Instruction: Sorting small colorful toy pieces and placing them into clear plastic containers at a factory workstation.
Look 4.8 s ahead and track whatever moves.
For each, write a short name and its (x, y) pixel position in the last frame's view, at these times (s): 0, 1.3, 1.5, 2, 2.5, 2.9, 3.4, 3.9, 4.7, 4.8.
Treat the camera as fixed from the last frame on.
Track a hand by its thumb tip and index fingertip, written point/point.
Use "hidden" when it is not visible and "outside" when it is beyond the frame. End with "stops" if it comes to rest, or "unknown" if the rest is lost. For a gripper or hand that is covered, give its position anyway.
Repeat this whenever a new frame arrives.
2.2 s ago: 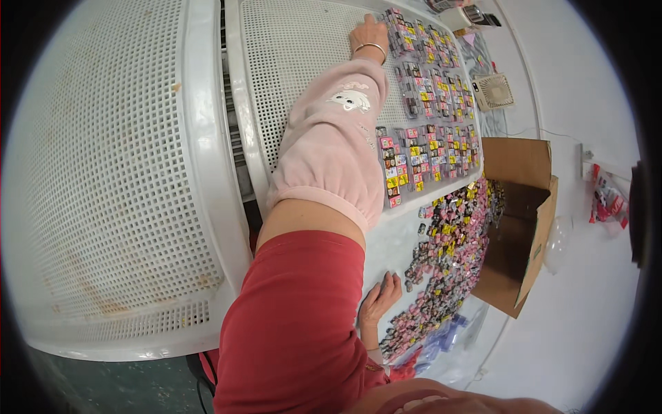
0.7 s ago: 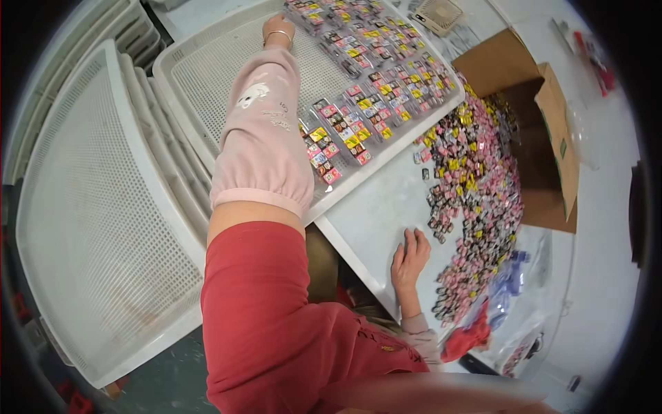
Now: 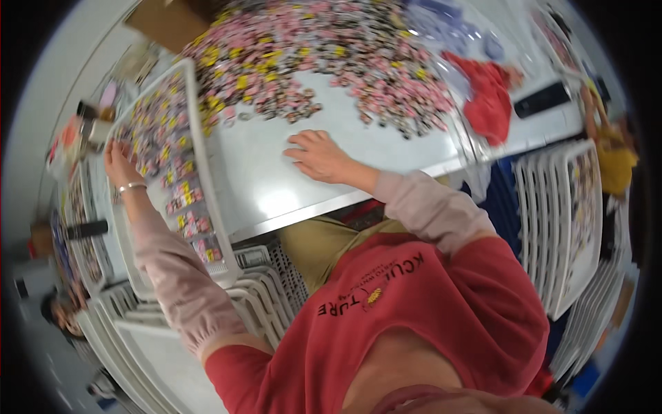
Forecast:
clear plastic container: hidden hidden (331, 173) (324, 170) (326, 173) (328, 178) (323, 168) (318, 178) (326, 181) (329, 176)
brown toy piece: hidden hidden hidden (285, 117) (305, 128) (315, 168) (310, 169) (306, 170) (313, 175) (310, 183)
left hand: (117, 143)/(121, 142) (300, 161)/(292, 148) (296, 171)/(285, 157) (318, 180)/(310, 170) (289, 156)/(289, 148) (316, 182)/(312, 171) (307, 184)/(305, 176) (301, 179)/(296, 171) (298, 174)/(294, 174) (297, 175)/(293, 174)
right hand: (299, 166)/(287, 154) (386, 102)/(375, 95) (336, 161)/(331, 158) (286, 120)/(284, 111) (308, 133)/(308, 121) (318, 171)/(311, 161) (311, 176)/(307, 175) (308, 169)/(306, 163) (313, 171)/(311, 167) (310, 177)/(313, 173)

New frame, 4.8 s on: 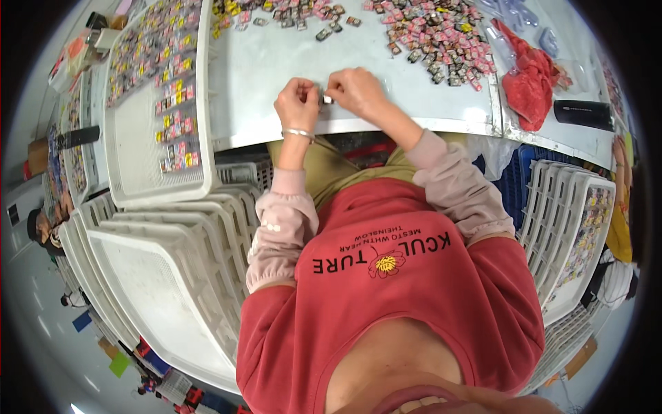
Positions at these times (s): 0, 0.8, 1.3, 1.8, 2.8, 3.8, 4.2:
clear plastic container: (350, 96) (359, 84) (359, 84) (358, 83) (359, 85) (358, 80) (352, 83)
pink toy piece: hidden hidden (360, 51) hidden hidden (337, 90) (337, 90)
left hand: (315, 87)/(311, 85) (326, 103)/(328, 90) (337, 106)/(338, 95) (335, 104)/(334, 90) (334, 106)/(337, 91) (330, 101)/(333, 89) (327, 100)/(327, 86)
right hand: (328, 92)/(333, 89) (369, 6)/(371, 4) (351, 60)/(351, 53) (345, 97)/(338, 91) (441, 9)/(436, 5) (407, 20)/(408, 16) (388, 35)/(384, 28)

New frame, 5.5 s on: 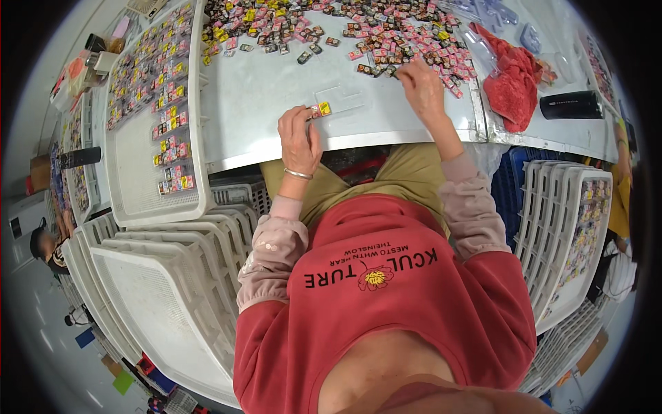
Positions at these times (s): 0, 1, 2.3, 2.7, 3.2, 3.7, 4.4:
pink toy piece: hidden (341, 90) (376, 93) stops
left hand: (313, 126)/(312, 110) (324, 124)/(326, 110) (287, 117)/(285, 107) (291, 117)/(289, 108) (293, 118)/(292, 109) (297, 120)/(296, 110) (321, 122)/(311, 101)
right hand: (402, 73)/(401, 70) (340, 92)/(337, 89) (405, 79)/(402, 72) (377, 68)/(376, 60) (380, 70)/(378, 59) (403, 81)/(401, 67) (447, 87)/(451, 79)

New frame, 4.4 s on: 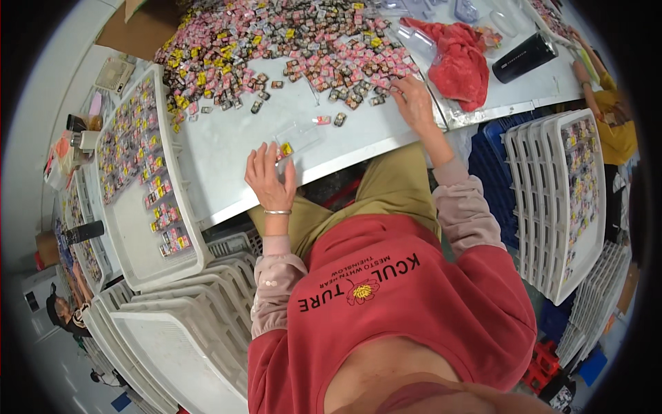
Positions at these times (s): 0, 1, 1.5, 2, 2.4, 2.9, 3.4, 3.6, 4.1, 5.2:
black toy piece: hidden hidden hidden (260, 99) (264, 94) (286, 124) (294, 146) (293, 146) (291, 151) (301, 152)
left hand: (286, 162)/(272, 146) (280, 161)/(271, 150) (251, 163)/(236, 150) (255, 165)/(250, 151) (256, 166)/(254, 154) (293, 163)/(285, 149) (298, 164)/(295, 151) (297, 165)/(294, 149) (293, 156)/(279, 145) (299, 153)/(296, 144)
right hand: (395, 91)/(396, 82) (344, 30)/(341, 22) (356, 29)/(354, 20) (320, 46)/(313, 35) (274, 95)/(261, 87) (294, 124)/(285, 115) (299, 135)/(296, 132) (297, 134)/(293, 132) (293, 139)/(291, 140) (314, 157)/(306, 137)

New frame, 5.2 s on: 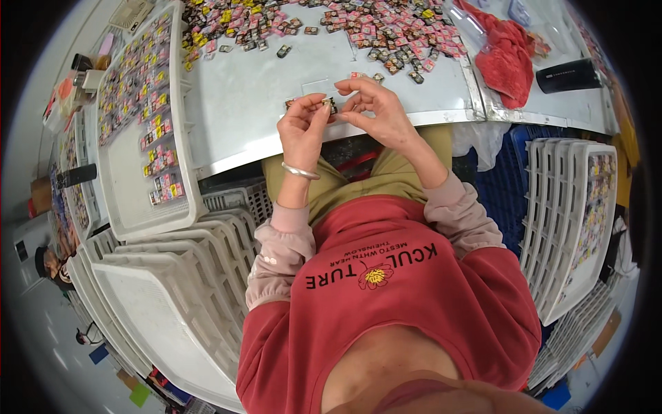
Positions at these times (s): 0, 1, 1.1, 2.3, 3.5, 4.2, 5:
black toy piece: (330, 105) (247, 104) stops
black toy piece: hidden hidden hidden hidden hidden (267, 56) (316, 95)
black toy piece: hidden (398, 77) (398, 80) (274, 82) stops
left hand: (326, 106)/(325, 96) (240, 104)/(233, 100) (240, 104)/(234, 100) (269, 108)/(269, 101) (279, 105)/(275, 100) (271, 105)/(268, 100) (325, 116)/(315, 96)
right hand: (343, 113)/(338, 89) (406, 76)/(399, 62) (403, 76)/(396, 63) (273, 69)/(273, 64) (274, 36)/(264, 39) (285, 56)/(268, 49) (326, 87)/(325, 81)

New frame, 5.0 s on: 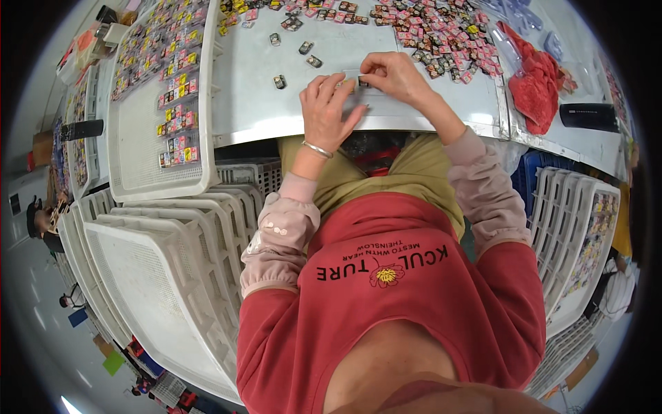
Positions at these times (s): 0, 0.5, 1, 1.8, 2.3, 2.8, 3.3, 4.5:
pink toy piece: (399, 74) (399, 74) (399, 74) (402, 67) (384, 76) (371, 85) (366, 94) (361, 90)
dark gray toy piece: (417, 81) (417, 81) (417, 81) hidden hidden hidden hidden (404, 76)
left hand: (359, 105)/(354, 83) (354, 104)/(340, 77) (359, 106)/(360, 84) (341, 96)/(336, 80) (359, 107)/(356, 80) (357, 106)/(357, 88) (354, 106)/(357, 93) (338, 99)/(340, 84)
right hand: (364, 77)/(365, 71) (378, 70)/(368, 64) (437, 78)/(431, 68) (401, 68)/(396, 57) (387, 73)/(380, 67) (372, 82)/(368, 77) (366, 85)/(360, 77) (402, 82)/(402, 74)

